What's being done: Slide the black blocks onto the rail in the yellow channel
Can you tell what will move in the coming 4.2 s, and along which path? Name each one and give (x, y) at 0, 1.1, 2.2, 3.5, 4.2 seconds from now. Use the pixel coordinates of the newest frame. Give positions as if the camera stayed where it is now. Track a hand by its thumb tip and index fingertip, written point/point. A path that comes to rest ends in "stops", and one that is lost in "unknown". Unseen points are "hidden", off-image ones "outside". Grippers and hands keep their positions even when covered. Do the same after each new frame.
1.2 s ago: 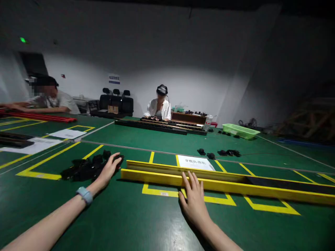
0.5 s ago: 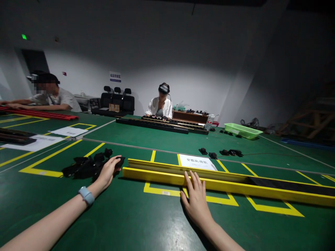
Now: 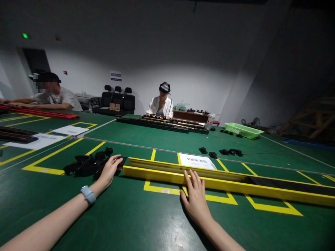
black slider block: (121, 162) (123, 162) (124, 162) (129, 162) (129, 162)
left hand: (123, 158)/(122, 155) (124, 158)/(123, 156) (125, 159)/(124, 156) (126, 159)/(129, 157) (125, 159)/(129, 158)

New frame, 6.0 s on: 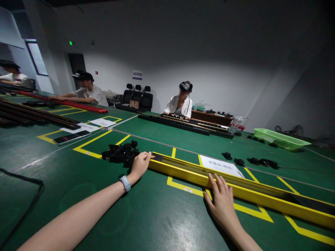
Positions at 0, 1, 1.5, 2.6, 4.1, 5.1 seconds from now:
black slider block: (158, 158) (165, 160) (172, 162) (182, 165) (201, 170) (212, 173)
left hand: (151, 153)/(155, 156) (162, 161)/(162, 164) (167, 163)/(168, 165) (178, 166)/(178, 168) (198, 172)/(195, 176) (207, 176)/(206, 178)
right hand: (208, 190)/(210, 174) (202, 195)/(203, 177) unknown

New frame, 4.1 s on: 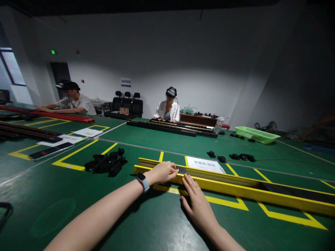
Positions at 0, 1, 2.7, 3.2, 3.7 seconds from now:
black slider block: (182, 170) (192, 172) (214, 176) (223, 178) (232, 180)
left hand: (179, 173)/(178, 177) (187, 175)/(188, 177) (210, 179)/(205, 178) unknown

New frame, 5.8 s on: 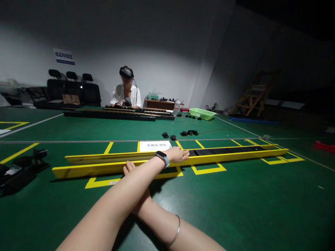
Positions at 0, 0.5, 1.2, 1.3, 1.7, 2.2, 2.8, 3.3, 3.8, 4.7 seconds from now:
black slider block: hidden hidden hidden hidden hidden hidden (36, 161) (46, 154) (46, 156) (46, 160)
left hand: (190, 158)/(190, 155) (192, 158)/(192, 156) (192, 158)/(192, 155) (192, 158)/(192, 155) (165, 147)/(168, 143) (67, 144)/(76, 138) (46, 163)/(39, 161) (49, 155)/(47, 152) unknown

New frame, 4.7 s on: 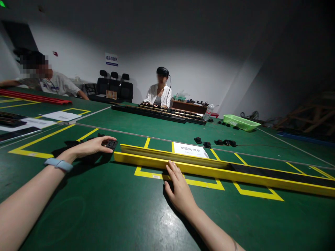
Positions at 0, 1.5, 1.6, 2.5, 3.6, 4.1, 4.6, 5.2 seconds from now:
black slider block: (111, 145) hidden (114, 147) (116, 147) (118, 148) (120, 148) (121, 148) (124, 149)

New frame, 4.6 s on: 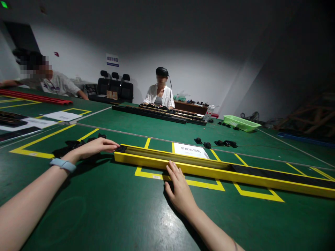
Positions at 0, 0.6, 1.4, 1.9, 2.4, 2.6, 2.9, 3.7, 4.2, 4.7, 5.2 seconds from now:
black slider block: (121, 149) (124, 149) (126, 149) (126, 149) (127, 149) (128, 149) (128, 150) (137, 151) (144, 153) (150, 154) (156, 155)
left hand: (118, 147)/(121, 147) (119, 149)/(122, 148) (121, 150)/(125, 149) (121, 150)/(126, 150) (122, 150)/(125, 150) (123, 150)/(126, 150) (124, 151)/(126, 150) (131, 156)/(137, 151) (138, 158)/(144, 152) (143, 159)/(150, 154) (149, 160)/(156, 155)

